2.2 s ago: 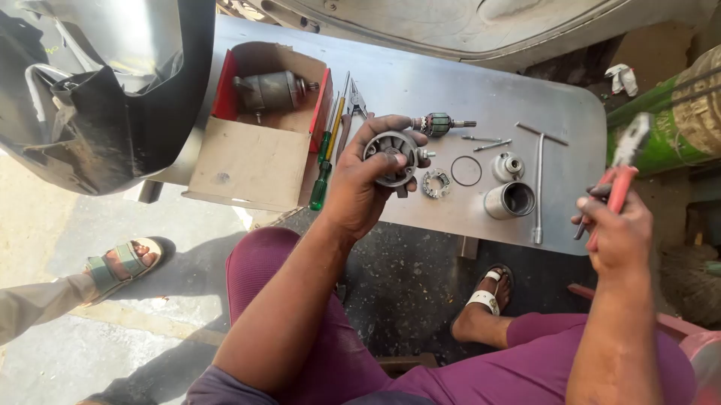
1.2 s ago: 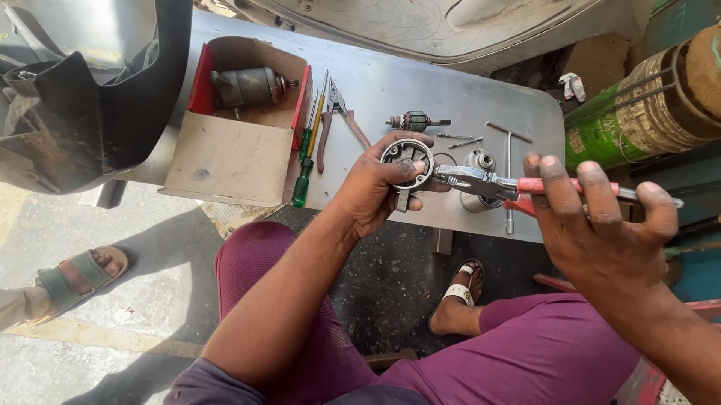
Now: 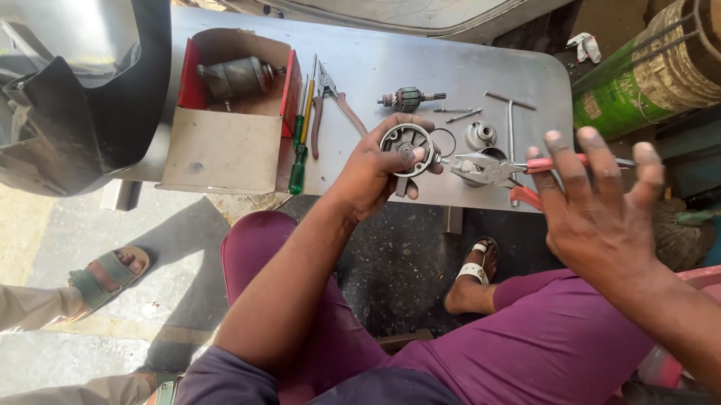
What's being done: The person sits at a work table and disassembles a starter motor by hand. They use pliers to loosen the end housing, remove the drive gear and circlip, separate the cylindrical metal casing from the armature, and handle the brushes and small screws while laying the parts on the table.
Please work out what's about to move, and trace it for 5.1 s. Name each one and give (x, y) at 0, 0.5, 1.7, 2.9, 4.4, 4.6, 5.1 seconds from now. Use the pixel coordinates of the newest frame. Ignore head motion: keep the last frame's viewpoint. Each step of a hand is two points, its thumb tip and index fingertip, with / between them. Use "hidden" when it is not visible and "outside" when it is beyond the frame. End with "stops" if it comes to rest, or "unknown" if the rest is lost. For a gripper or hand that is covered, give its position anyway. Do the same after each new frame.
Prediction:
round metal motor end housing: (407, 150) (405, 151) (390, 160) (405, 155) (397, 168) (397, 168) (402, 171)
red-handled combination pliers: (520, 174) (509, 171) (476, 182) (491, 188) (474, 184) stops
left hand: (422, 152)/(429, 126) (416, 152)/(426, 129) (397, 159)/(401, 139) (402, 146)/(420, 130) (406, 150)/(419, 137) (401, 142)/(417, 136) (405, 141)/(431, 140)
right hand: (544, 202)/(538, 167) (536, 184)/(529, 145) (513, 187)/(457, 170) (490, 191)/(509, 163) (474, 196)/(475, 152) (468, 197)/(471, 157) (477, 192)/(489, 187)

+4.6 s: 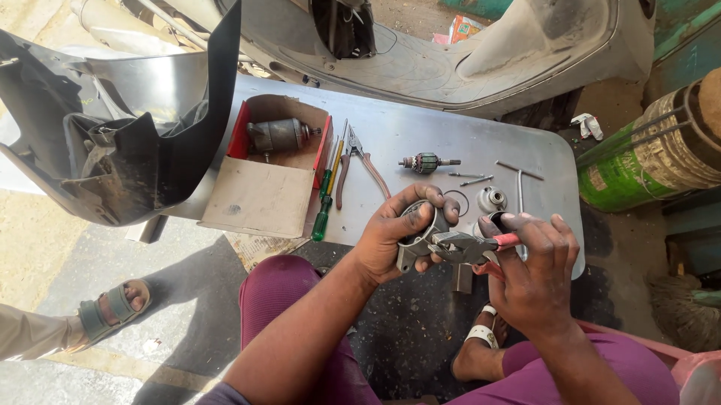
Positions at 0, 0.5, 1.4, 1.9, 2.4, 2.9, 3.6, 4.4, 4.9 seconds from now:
round metal motor end housing: (419, 227) (423, 230) (422, 230) (388, 201) (405, 205) (396, 200) (424, 204) (386, 299) (390, 315)
red-handled combination pliers: (484, 247) (485, 251) (465, 247) (587, 206) (537, 218) (570, 241) stops
left hand: (424, 206)/(437, 201) (427, 205)/(450, 206) (416, 202)/(434, 203) (360, 174)/(390, 173) (385, 175)/(409, 181) (376, 173)/(397, 177) (403, 179)/(422, 181) (379, 273)/(388, 265) (365, 287)/(400, 277)
right hand: (482, 259)/(485, 223) (490, 255)/(502, 251) (457, 252)/(457, 248) (577, 227)/(580, 213) (534, 234)/(546, 226) (591, 241)/(584, 220) (495, 254)/(488, 248) (563, 298)/(567, 284) outside

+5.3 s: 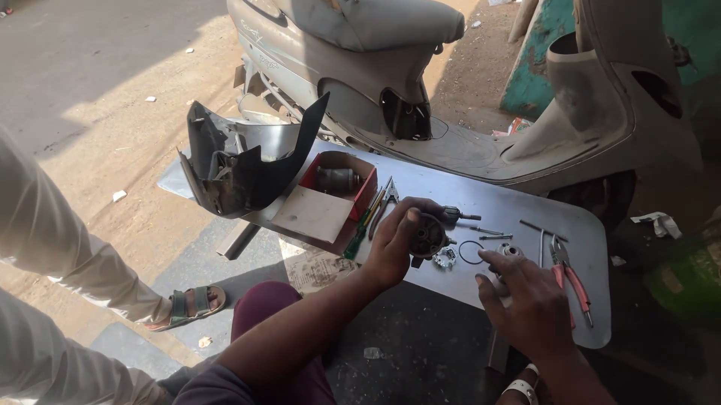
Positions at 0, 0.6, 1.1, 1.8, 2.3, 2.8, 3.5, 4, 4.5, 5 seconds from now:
round metal motor end housing: (426, 236) (417, 199) (406, 204) (400, 206) (402, 212) (409, 211) (412, 208) (418, 209) (427, 197) (436, 212)
red-handled combination pliers: (564, 273) (539, 233) (540, 259) (457, 225) (455, 230) (460, 230) (465, 223) (562, 270) (529, 243) (529, 243)
left hand: (409, 211)/(436, 212) (407, 172)/(427, 180) (407, 178)/(418, 187) (398, 170)/(416, 192) (387, 161)/(418, 196) (407, 171)/(424, 196) (397, 172)/(421, 190) (400, 181)/(428, 196) (397, 197)/(440, 185) (423, 215)/(449, 198)
right hand: (484, 282)/(496, 250) (528, 269)/(549, 233) (540, 279)/(541, 264) (454, 237)/(455, 212) (452, 236)/(452, 216) (465, 238)/(467, 232) (463, 227)/(461, 205) (553, 288)/(570, 277) (461, 241)/(466, 230) (442, 239)/(448, 234)

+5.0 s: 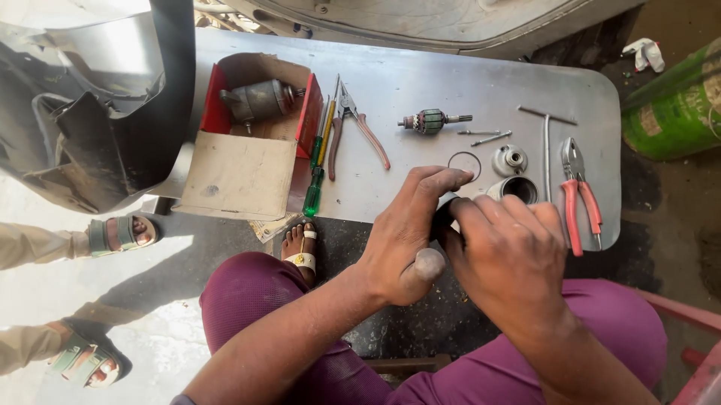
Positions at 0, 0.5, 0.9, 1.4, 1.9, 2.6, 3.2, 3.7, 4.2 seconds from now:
round metal motor end housing: (446, 220) (422, 203) (367, 193) (349, 179) (353, 185) (375, 193) (398, 218) (399, 211) (408, 205)
ring-shaped brush holder plate: (434, 188) (434, 188) (434, 188) (424, 181) (465, 160) (473, 190) (441, 194) (444, 191) (457, 182)
left hand: (433, 258)/(459, 171) (408, 221)/(427, 163) (355, 168)/(364, 150) (321, 150)/(342, 139) (324, 154)/(352, 146) (344, 161)/(378, 155) (433, 227)/(436, 202) (432, 213)/(437, 199) (442, 209)/(442, 202)
right hand: (452, 226)/(460, 218) (418, 230)/(424, 213) (566, 166)/(572, 156) (421, 202)/(429, 153) (490, 188)/(472, 130) (509, 212)/(476, 158) (453, 241)/(460, 175) (449, 235)/(459, 170) (459, 220)/(467, 164)

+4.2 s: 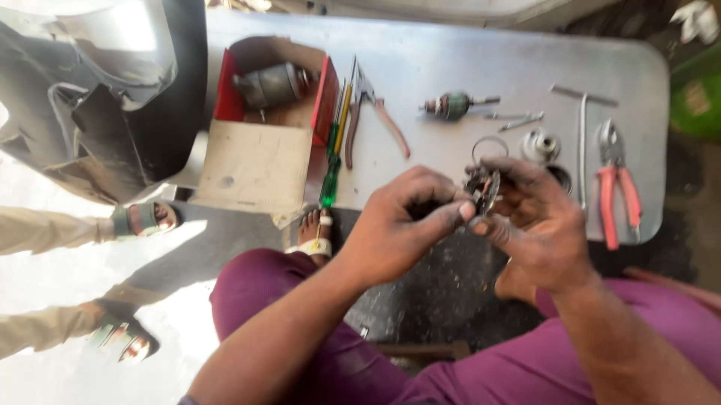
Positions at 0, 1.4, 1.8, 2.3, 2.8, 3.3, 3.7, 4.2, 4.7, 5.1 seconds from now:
round metal motor end housing: (424, 209) (415, 276) (410, 226) (418, 207) (417, 207) (414, 203) (414, 199) (416, 203) (427, 206) (429, 204)
ring-shaped brush holder plate: (482, 191) (571, 202) (409, 320) (386, 245) (377, 246) (377, 234) (379, 226) (382, 230) (401, 234) (414, 226)
left hand: (460, 216)/(460, 207) (332, 306)/(448, 231) (332, 209)/(426, 169) (344, 166)/(421, 140) (351, 165)/(426, 142) (405, 198)/(414, 134) (414, 220)/(419, 131) (421, 229)/(424, 129) (423, 241)/(437, 128) (398, 239)/(427, 133)
right hand: (477, 227)/(489, 166) (559, 227)/(651, 186) (468, 268)/(541, 208) (410, 247)/(432, 188) (421, 249)/(430, 193) (429, 238)/(429, 197) (439, 233)/(438, 196) (445, 229)/(442, 197) (453, 228)/(448, 201) (418, 240)/(431, 213)

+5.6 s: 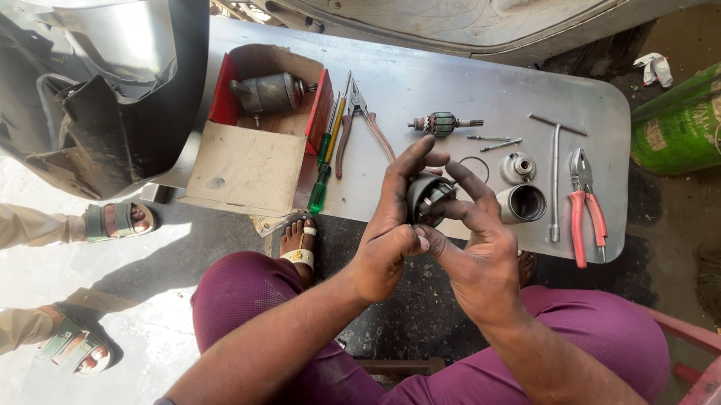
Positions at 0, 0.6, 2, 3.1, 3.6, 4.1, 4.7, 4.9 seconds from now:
round metal motor end housing: (427, 199) (421, 206) (415, 264) (421, 232) (418, 205) (426, 205) (381, 190) (374, 202)
ring-shaped brush holder plate: (436, 201) (579, 179) (414, 266) (439, 235) (432, 204) (426, 206) (380, 190) (373, 202)
left hand: (415, 250)/(428, 139) (377, 224)/(418, 129) (398, 195)/(456, 200) (390, 192)/(452, 171) (382, 236)/(403, 154) (377, 206)/(406, 149) (386, 182)/(364, 134) (375, 191)/(357, 146)
right hand: (415, 238)/(423, 210) (554, 221)/(599, 186) (439, 301)/(420, 258) (437, 268)/(446, 245) (430, 212)/(430, 207) (449, 196)/(448, 195) (585, 161)/(593, 155) (537, 189)/(544, 186)

